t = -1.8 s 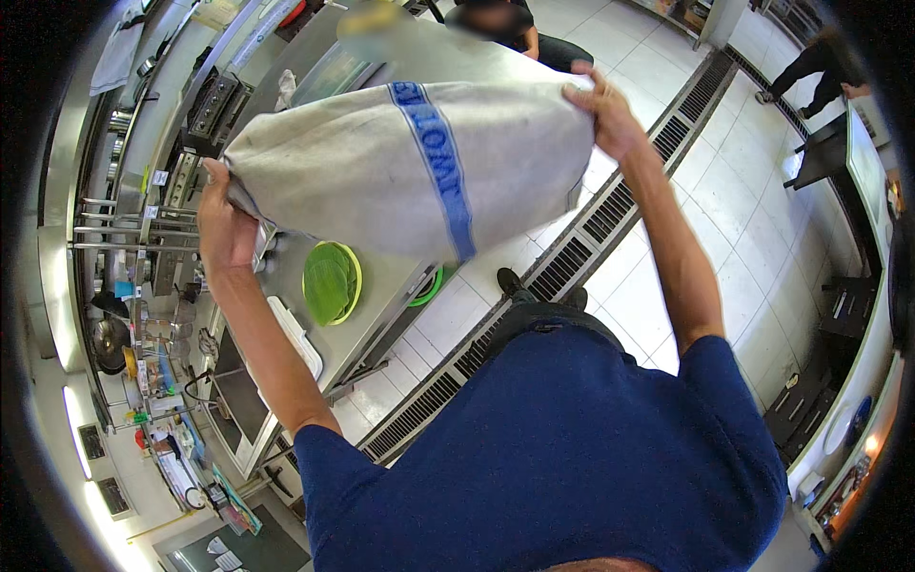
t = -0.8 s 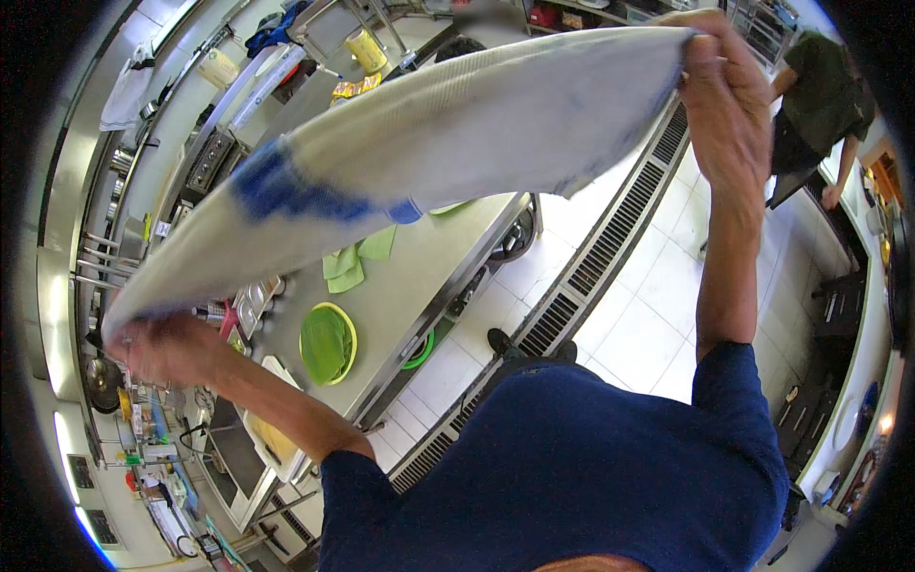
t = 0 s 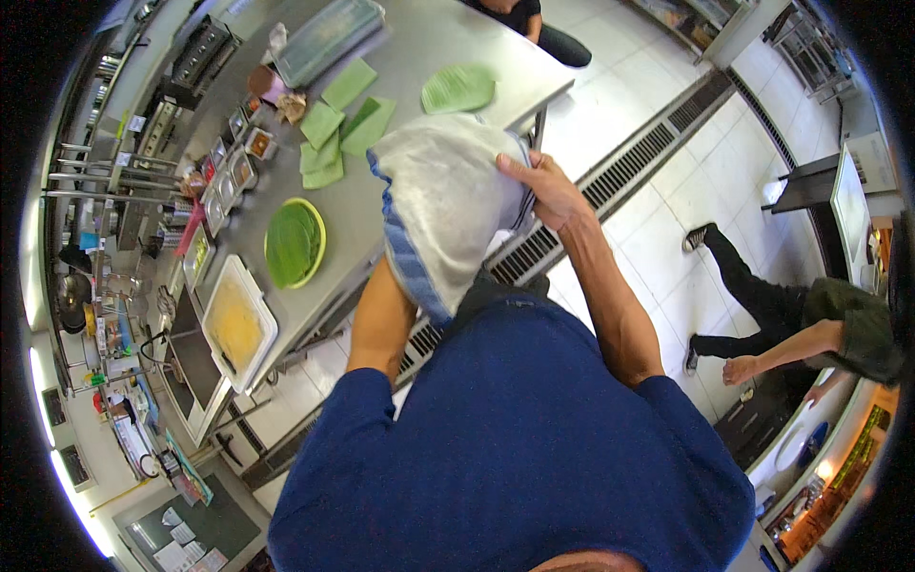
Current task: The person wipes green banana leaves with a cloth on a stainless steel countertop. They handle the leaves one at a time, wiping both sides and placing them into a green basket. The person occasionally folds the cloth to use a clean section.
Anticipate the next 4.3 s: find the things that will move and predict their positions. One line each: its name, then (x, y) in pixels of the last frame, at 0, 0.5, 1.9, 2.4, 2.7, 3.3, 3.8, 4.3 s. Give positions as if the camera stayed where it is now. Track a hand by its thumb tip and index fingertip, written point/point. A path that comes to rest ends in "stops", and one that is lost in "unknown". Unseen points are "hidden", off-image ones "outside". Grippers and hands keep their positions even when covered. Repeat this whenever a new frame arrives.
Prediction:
white cloth with blue stripe: (446, 207) (513, 189) (464, 124) (467, 54) (441, 113) (461, 104) (477, 100) (513, 38)
left hand: (463, 182)/(472, 170) (446, 203)/(461, 193) (458, 121)/(453, 128) (474, 125)/(463, 109) (482, 153)/(474, 135) (485, 148)/(477, 126) (486, 146)/(475, 123) (462, 107)/(465, 89)
right hand: (497, 160)/(489, 162) (546, 197)/(550, 178) (467, 190)/(459, 122) (476, 68)/(464, 50) (455, 121)/(434, 112) (477, 109)/(453, 100) (490, 102)/(472, 93) (505, 34)/(515, 27)

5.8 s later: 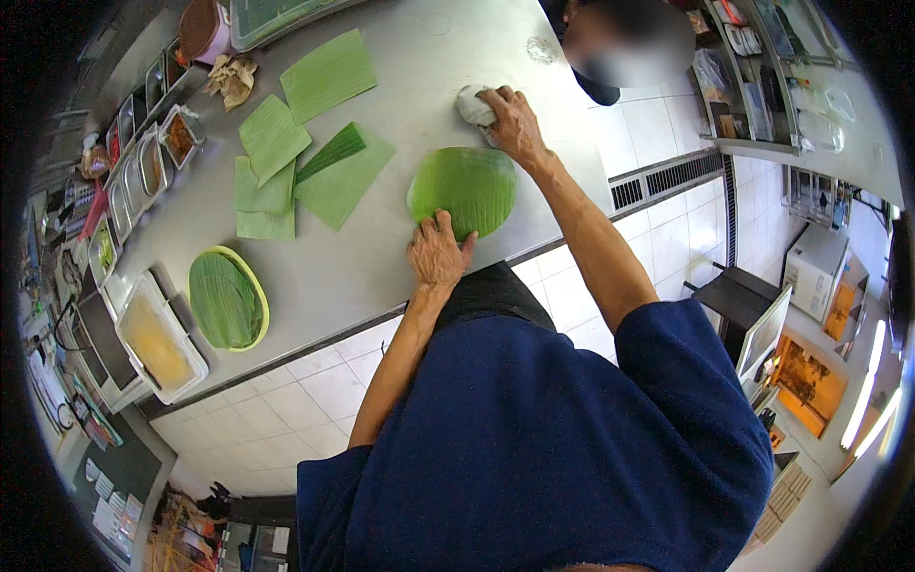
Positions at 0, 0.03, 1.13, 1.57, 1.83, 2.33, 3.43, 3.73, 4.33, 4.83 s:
white cloth with blue stripe: (476, 107) (480, 107) (578, 179) (560, 148) (621, 141) (488, 177) (398, 209) (398, 210) (362, 189) (379, 206)
oval banana leaf: (462, 192) (461, 193) (432, 191) (171, 320) (221, 300) stops
rectangular banana leaf: (343, 174) (343, 174) (343, 174) (343, 174) (343, 174) (339, 177) (390, 194) (389, 199) (371, 191) (371, 191)
left hand: (473, 237)/(442, 215) (472, 238)/(441, 215) (383, 215)/(376, 212) (185, 346)/(175, 337) (248, 303)/(233, 296) (330, 210)/(328, 192) (372, 221)/(373, 210) (393, 240)/(388, 226) (400, 242)/(368, 214) (417, 237)/(365, 213)
right hand: (498, 130)/(484, 102) (501, 128)/(488, 99) (580, 171)/(576, 169) (581, 134)/(575, 121) (644, 167)/(634, 125) (484, 184)/(501, 159) (405, 225)/(394, 198) (407, 212)/(394, 189) (381, 196)/(358, 179) (402, 210)/(378, 191)

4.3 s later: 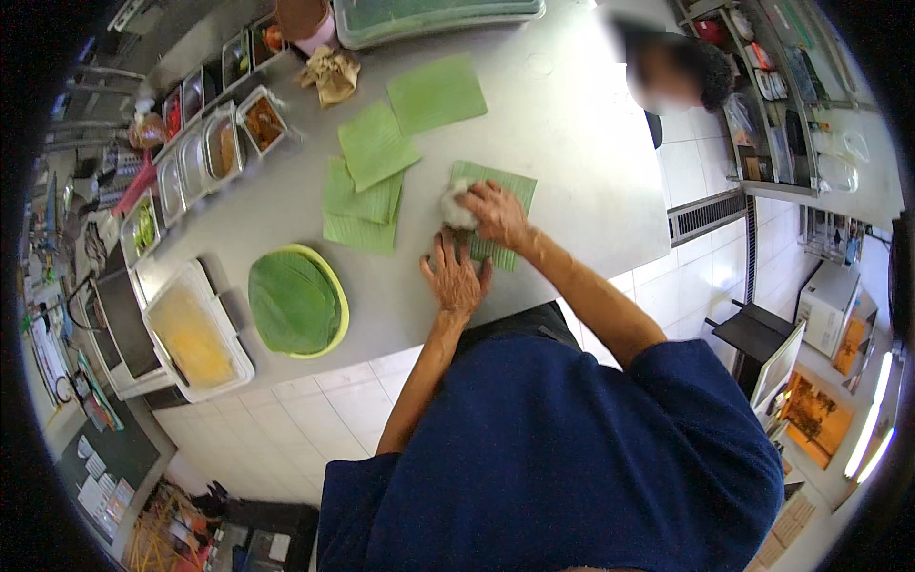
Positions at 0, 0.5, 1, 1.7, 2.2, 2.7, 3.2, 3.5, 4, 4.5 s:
white cloth with blue stripe: (459, 206) (477, 225) (512, 203) (461, 189) (457, 196) (504, 167) (629, 253) (599, 235) (499, 151) (535, 169)
rectangular banana leaf: (488, 212) (488, 212) (488, 212) (488, 212) (488, 212) (488, 212) (505, 208) (502, 230) stops
left hand: (487, 261)/(460, 232) (503, 259)/(457, 230) (506, 259)/(455, 230) (507, 260)/(457, 232) (505, 258)/(456, 232) (503, 261)/(455, 232) (467, 209)/(472, 184) (499, 267)/(480, 256) (510, 279)/(486, 268) (512, 278)/(486, 264)
right hand: (475, 216)/(457, 196) (497, 231)/(480, 211) (519, 211)/(509, 192) (477, 194)/(460, 181) (470, 203)/(455, 192) (516, 181)/(511, 159) (623, 240)/(639, 235) (588, 245)/(605, 220) (509, 166)/(504, 146) (541, 188)/(545, 163)

